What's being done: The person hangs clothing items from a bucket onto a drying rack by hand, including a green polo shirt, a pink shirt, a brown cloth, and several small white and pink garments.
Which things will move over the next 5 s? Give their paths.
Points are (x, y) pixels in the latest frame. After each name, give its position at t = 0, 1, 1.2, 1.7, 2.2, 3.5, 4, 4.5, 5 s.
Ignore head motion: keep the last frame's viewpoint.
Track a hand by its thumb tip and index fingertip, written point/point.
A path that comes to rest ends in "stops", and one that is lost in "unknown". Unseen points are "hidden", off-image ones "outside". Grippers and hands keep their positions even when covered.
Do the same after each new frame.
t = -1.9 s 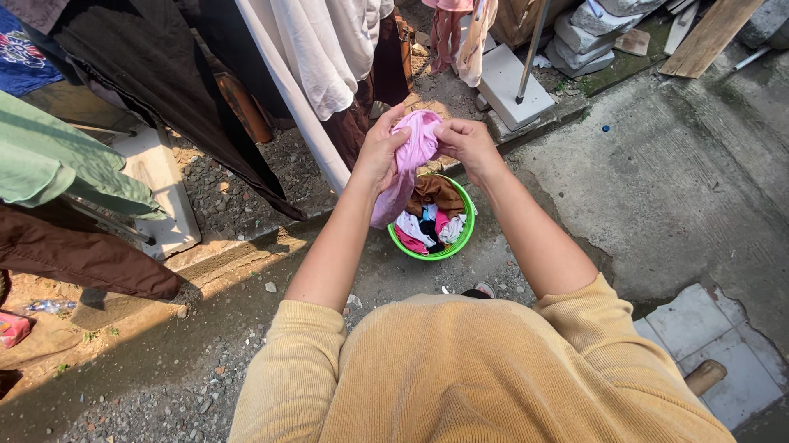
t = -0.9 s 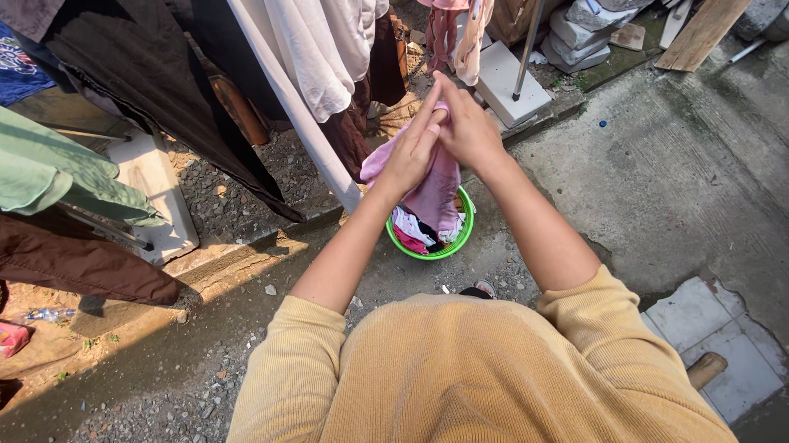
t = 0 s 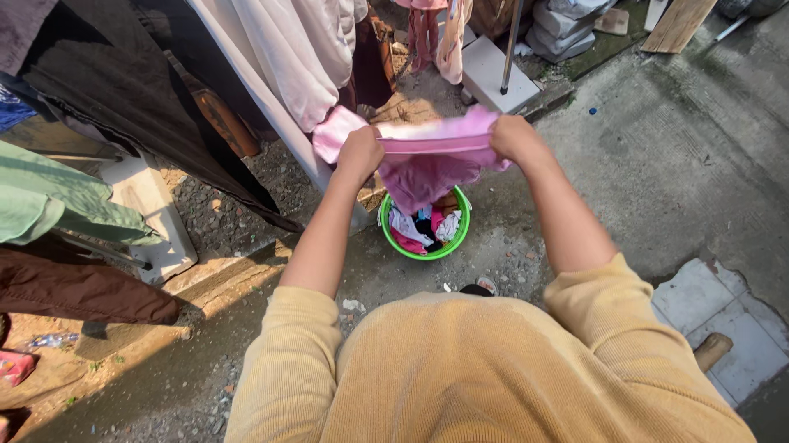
pink T-shirt: (425, 158) (437, 152) (442, 135) (453, 130) (364, 185) (77, 193) (61, 197) (59, 241) (108, 247)
wire clothes hanger: hidden hidden hidden hidden hidden hidden hidden outside (127, 185)
left hand: (376, 147)/(379, 144) (390, 89)/(380, 100) (401, 78)/(390, 85) (407, 106)/(401, 110) (312, 132)/(311, 144) outside outside (19, 170)/(22, 170) (80, 179)/(86, 175)
right hand: (497, 127)/(489, 123) (511, 84)/(504, 73) (508, 84)/(501, 82) (498, 69)/(494, 70) (387, 131)/(384, 119) unknown

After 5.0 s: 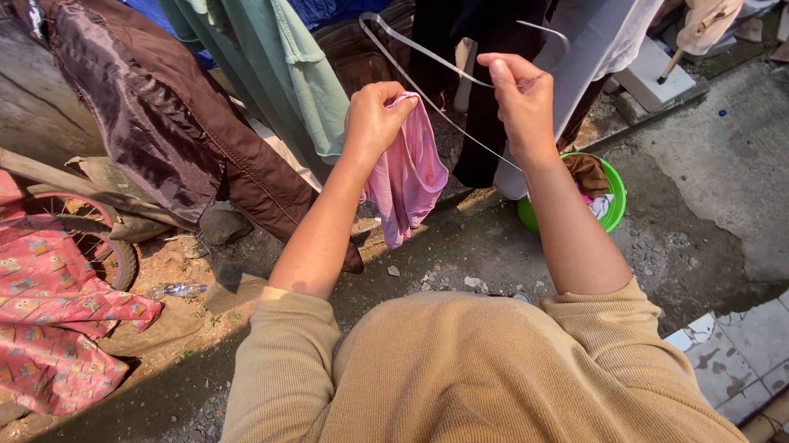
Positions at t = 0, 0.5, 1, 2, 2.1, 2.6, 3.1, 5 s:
pink T-shirt: (408, 172) (434, 161) (460, 149) (479, 168) (468, 164) (465, 148) (467, 152) outside
wire clothes hanger: (475, 105) (502, 130) (493, 102) (508, 78) (484, 75) (469, 60) (462, 75) outside
left hand: (414, 98)/(406, 98) (451, 88)/(442, 96) (391, 90)/(393, 84) (407, 88)/(409, 82) (388, 80)/(391, 75) (367, 86)/(359, 79) (387, 65)/(386, 52) unknown
right hand: (490, 66)/(480, 61) (573, 93)/(552, 98) (527, 99)/(526, 100) (539, 85)/(518, 54) (544, 104)/(527, 91) (554, 95)/(543, 99) (549, 153)/(533, 126) outside

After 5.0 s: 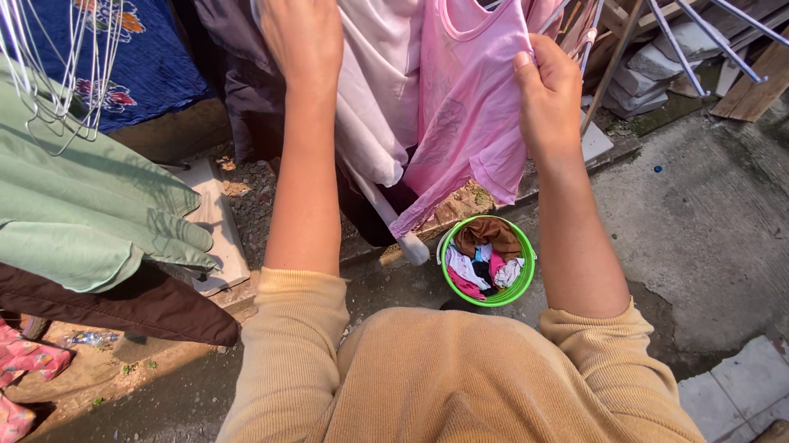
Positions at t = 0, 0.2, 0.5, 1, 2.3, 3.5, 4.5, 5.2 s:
pink T-shirt: (471, 105) (469, 92) (489, 69) hidden outside outside (476, 61) (476, 61)
wire clothes hanger: (483, 10) outside hidden hidden hidden hidden hidden hidden
right hand: (519, 54)/(511, 47) (519, 29)/(508, 21) outside unknown

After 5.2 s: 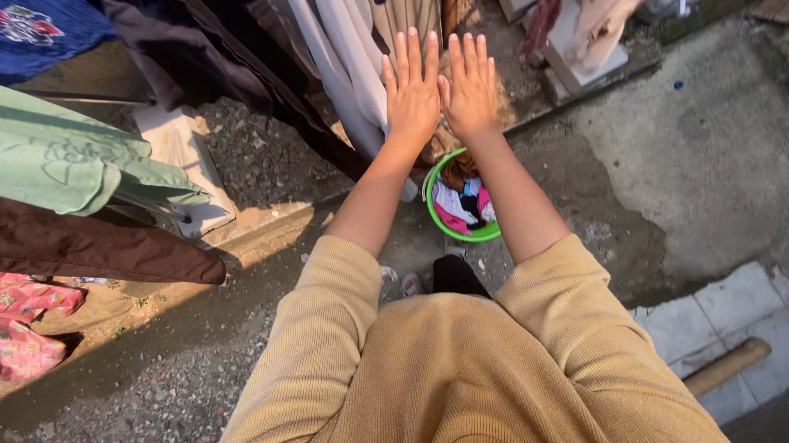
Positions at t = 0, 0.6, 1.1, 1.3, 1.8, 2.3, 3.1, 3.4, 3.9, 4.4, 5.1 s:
brown shorts: (459, 170) (459, 170) (459, 170) (469, 165) (484, 157) (500, 137) (490, 149) (489, 164) (529, 181) (576, 167) (556, 132)
left hand: (439, 76)/(431, 32) (455, 190)/(458, 173) (459, 188)/(463, 170) (457, 187)/(463, 171) (473, 169)/(465, 156) (489, 122)/(490, 129) (489, 99)/(501, 106) (507, 91)/(520, 99) (489, 121)/(484, 132) (539, 121)/(538, 133) (527, 156)/(512, 116)
right hand: (442, 80)/(455, 39) (497, 201)/(504, 184) (477, 183)/(475, 169) (477, 178)/(478, 167) (503, 145)/(500, 131) (522, 131)/(508, 128) (539, 131)/(543, 119) (527, 146)/(548, 120) (591, 137)/(571, 135) (636, 109)/(623, 110) (642, 65)/(612, 60)

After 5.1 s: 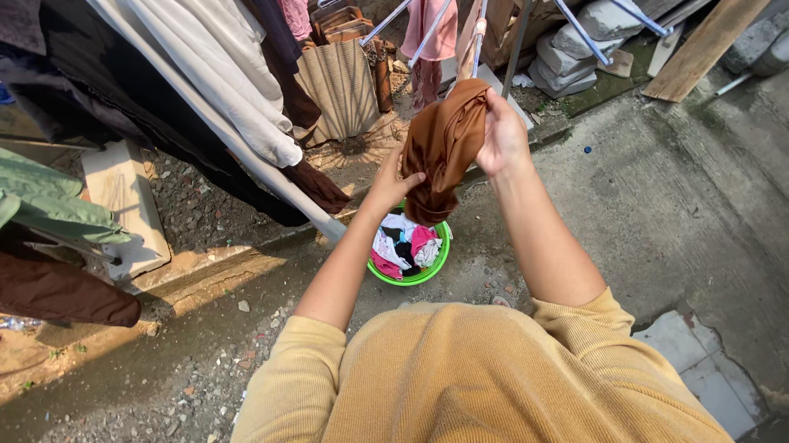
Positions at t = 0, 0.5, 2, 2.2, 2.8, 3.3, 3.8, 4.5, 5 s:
brown shorts: (443, 150) (457, 142) (414, 155) (408, 137) (402, 141) (409, 160) (380, 161) (517, 144) (567, 93)
left hand: (424, 174)/(409, 140) (393, 120)/(414, 118) (405, 107)/(421, 104) (389, 110)/(387, 91) (347, 125)/(334, 104) (345, 130)/(302, 91) (315, 117)/(282, 79) (478, 100)/(487, 79) (596, 81)/(593, 48)
right hand: (493, 89)/(470, 85) (543, 87)/(549, 86) (432, 136)/(415, 133) (435, 129)/(429, 100) (489, 119)/(505, 102) (490, 130)/(482, 124) (464, 145)/(466, 136) (572, 86)/(551, 50) (541, 10)/outside

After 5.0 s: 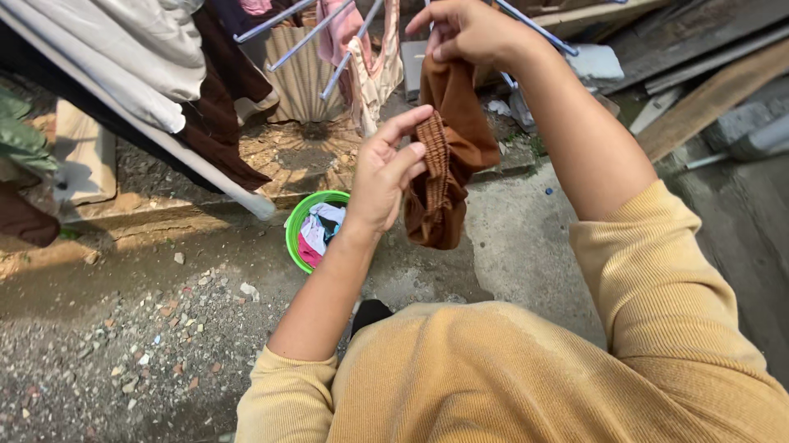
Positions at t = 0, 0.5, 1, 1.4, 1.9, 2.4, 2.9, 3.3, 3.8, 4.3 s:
brown shorts: (449, 148) (448, 48) (427, 72) (421, 65) (415, 77) (425, 153) stops
small white garment: (353, 260) (353, 260) (353, 260) (353, 260) (353, 260) (353, 260) (353, 260) (353, 260) (362, 248) (346, 199)
left hand: (422, 146)/(429, 112) (478, 120)/(466, 68) (440, 133)/(441, 99) (437, 147)/(425, 109) (415, 154)/(401, 118) (337, 202)/(323, 176) (326, 253)/(323, 236) (350, 249)/(350, 235) (346, 250)/(350, 238) (341, 213)/(338, 207)
right hand: (434, 58)/(409, 35) outside (446, 23)/(440, 16) (434, 54)/(427, 24) (424, 90)/(425, 47) (348, 200)/(335, 177) (358, 257)/(357, 239) (371, 262)/(369, 259) (376, 246)/(368, 233) (355, 198)/(356, 191)

